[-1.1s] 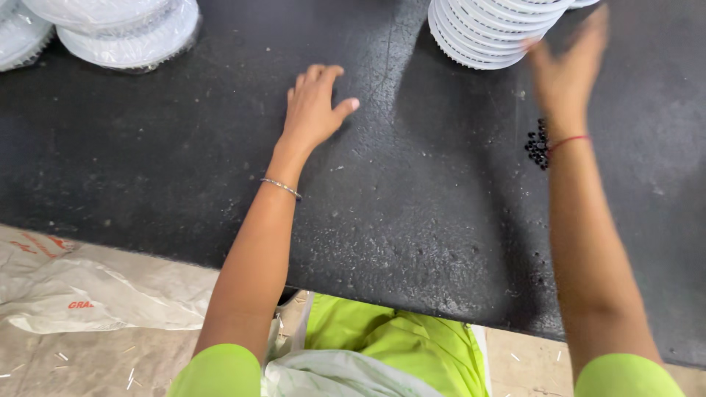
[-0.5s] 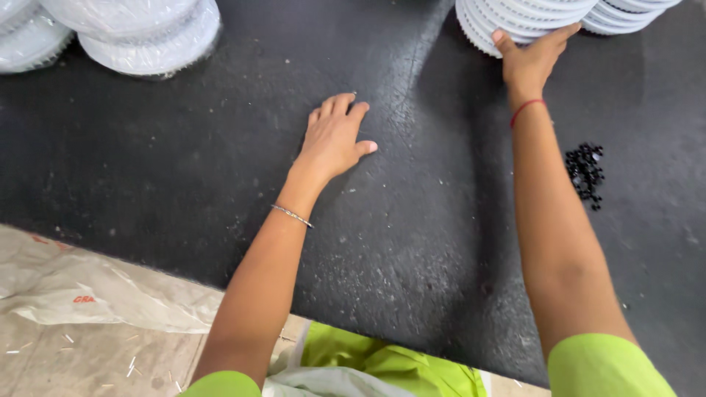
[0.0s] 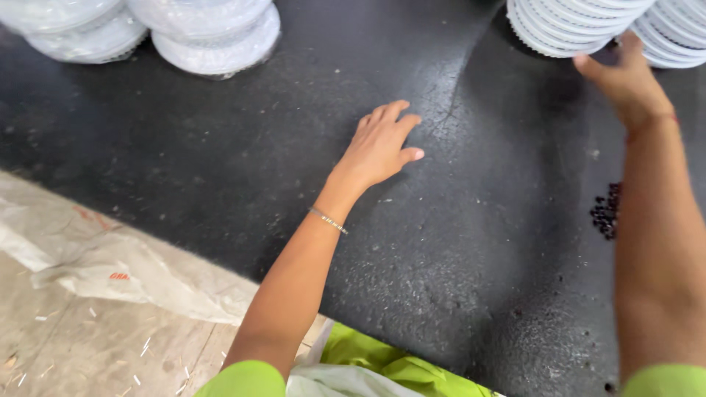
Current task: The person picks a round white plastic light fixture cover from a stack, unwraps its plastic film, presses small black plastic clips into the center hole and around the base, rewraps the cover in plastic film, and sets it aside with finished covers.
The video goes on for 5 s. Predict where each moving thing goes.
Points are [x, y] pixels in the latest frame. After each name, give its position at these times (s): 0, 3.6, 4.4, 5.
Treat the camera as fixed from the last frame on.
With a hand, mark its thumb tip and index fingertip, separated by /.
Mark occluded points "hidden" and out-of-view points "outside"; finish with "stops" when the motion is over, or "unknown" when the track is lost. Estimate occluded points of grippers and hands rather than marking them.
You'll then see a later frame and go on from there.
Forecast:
round white ribbed light cover: hidden [351, 30] [537, 171] [533, 171]
clear plastic film bag: hidden [351, 30] [529, 172] [531, 170]
left hand: [418, 157]/[417, 120] [309, 2]/outside [474, 146]/[475, 129] [495, 156]/[497, 125]
right hand: [566, 52]/[613, 12] [572, 199]/[561, 189] [575, 205]/[582, 171] [560, 213]/[586, 169]

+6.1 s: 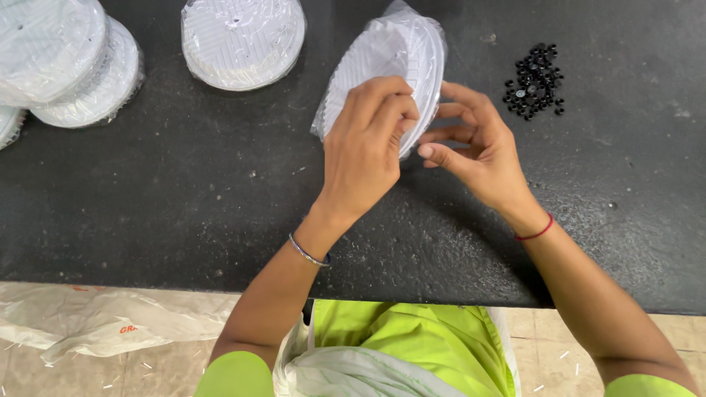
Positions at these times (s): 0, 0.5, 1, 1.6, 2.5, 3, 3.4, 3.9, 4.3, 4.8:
round white ribbed light cover: [384, 83] [398, 93] [395, 113] [397, 122] [389, 121] [391, 110] [398, 106] [396, 104] [397, 103] [407, 106]
clear plastic film bag: [382, 81] [401, 90] [393, 106] [410, 114] [386, 117] [406, 106] [421, 103] [424, 107] [428, 116] [432, 117]
left hand: [410, 116]/[409, 113] [369, 99]/[365, 100] [368, 98]/[365, 97] [437, 138]/[423, 116] [412, 107]/[406, 102] [444, 156]/[431, 121] [413, 115]/[401, 111] [425, 130]/[420, 115] [315, 73]/[317, 65] [337, 88]/[331, 95]
right hand: [429, 148]/[443, 90] [430, 137]/[441, 115] [429, 153]/[440, 121] [503, 88]/[505, 103] [466, 124]/[477, 117] [506, 85]/[512, 88] [534, 70]/[549, 72] [470, 134]/[457, 122] [500, 120]/[482, 109] [477, 114]/[467, 105]

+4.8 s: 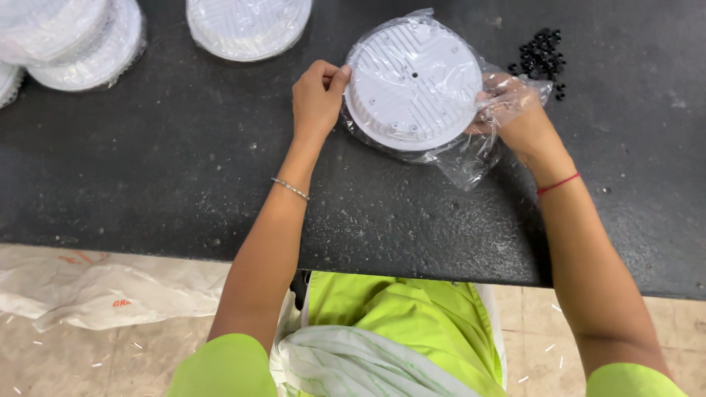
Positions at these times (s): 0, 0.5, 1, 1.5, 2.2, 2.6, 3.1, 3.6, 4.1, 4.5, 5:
round white ribbed light cover: [413, 85] [421, 91] [442, 87] [444, 84] [442, 85] [438, 86] [455, 78] [460, 76] [456, 78] [441, 86] [440, 87]
clear plastic film bag: [436, 99] [329, 73] [305, 96] [307, 102] [143, 329] [169, 322] [133, 353] [116, 312] hidden hidden hidden
white sack with orange print: [113, 287] [113, 287] [113, 287] [113, 287] [113, 287] [113, 287] [113, 287] [113, 287] [113, 287] [134, 285] [130, 286]
left hand: [343, 65]/[337, 72] [222, 34]/[242, 30] [269, 38]/[222, 29] [272, 133]/[284, 107] [152, 270]/[131, 314] [183, 258]/[140, 307] [149, 281]/[117, 335] [146, 264]/[90, 285] [159, 282]/[153, 291] [224, 268]/[217, 271] [246, 276]/[238, 268]
right hand: [481, 96]/[471, 88] [491, 89]/[482, 78] [510, 82]/[499, 75] [513, 79]/[504, 72] [514, 82]/[504, 74] [509, 84]/[499, 77] [527, 77]/[518, 73] [533, 75]/[523, 76] [527, 77]/[517, 76] [511, 80]/[502, 76] [511, 81]/[501, 77]

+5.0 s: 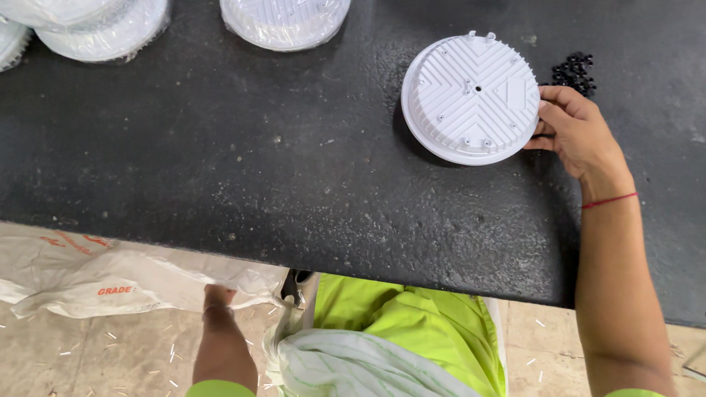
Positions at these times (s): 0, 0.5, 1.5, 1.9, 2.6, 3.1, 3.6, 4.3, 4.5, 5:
round white ribbed light cover: [471, 99] [468, 98] [448, 100] stops
small black plastic clip: hidden hidden hidden hidden [523, 114] [535, 127] [532, 126] [458, 91] stops
left hand: [242, 272]/[234, 264] [183, 224]/[202, 220] unknown
right hand: [539, 101]/[527, 96] [535, 100]/[524, 95] [592, 75]/[590, 67] [547, 103]/[548, 96] [532, 116]/[532, 103] [548, 128]/[545, 115] [538, 130]/[539, 113] [468, 92]/[460, 76] stops

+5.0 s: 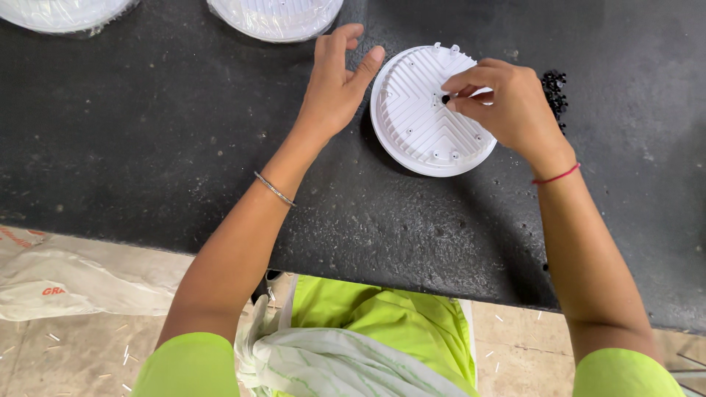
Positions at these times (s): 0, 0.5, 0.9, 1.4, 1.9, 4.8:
left hand: [378, 54]/[359, 27] [378, 55]/[357, 24] [380, 60]/[360, 27] [384, 64]/[368, 38] [388, 82]/[375, 84] [366, 62]/[357, 45]
right hand: [453, 104]/[447, 87] [464, 108]/[450, 99] [476, 121]/[448, 105] [482, 123]/[447, 105] [528, 105]/[517, 93] [536, 34]/[534, 16]

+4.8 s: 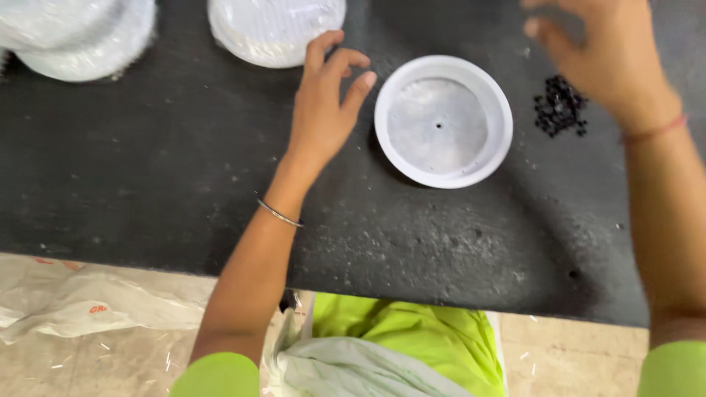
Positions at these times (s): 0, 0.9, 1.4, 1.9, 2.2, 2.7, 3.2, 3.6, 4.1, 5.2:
round white ribbed light cover: [443, 121] [443, 121] [482, 112] [482, 99] [432, 114] [414, 133] [439, 168] [441, 172] [438, 169] [410, 117]
small black plastic clip: [439, 126] [447, 125] [442, 123] [438, 119] [435, 117] [419, 137] [449, 170] [451, 174] [450, 173] [412, 123]
left hand: [371, 78]/[361, 62] [368, 128]/[383, 115] [386, 112]/[395, 98] [392, 96]/[396, 85] [363, 71]/[365, 38] [382, 101]/[377, 39] [412, 134]/[434, 95] [413, 140]/[442, 101] [411, 137]/[439, 100] [335, 50]/[380, 49]
right hand: [547, 33]/[544, 14] [511, 141]/[500, 126] [558, 112]/[554, 107] [556, 111]/[559, 107] [510, 156]/[495, 155] [446, 212]/[426, 198] [480, 156]/[492, 107] [470, 159]/[479, 111] [467, 157]/[475, 114] [483, 149]/[481, 142]

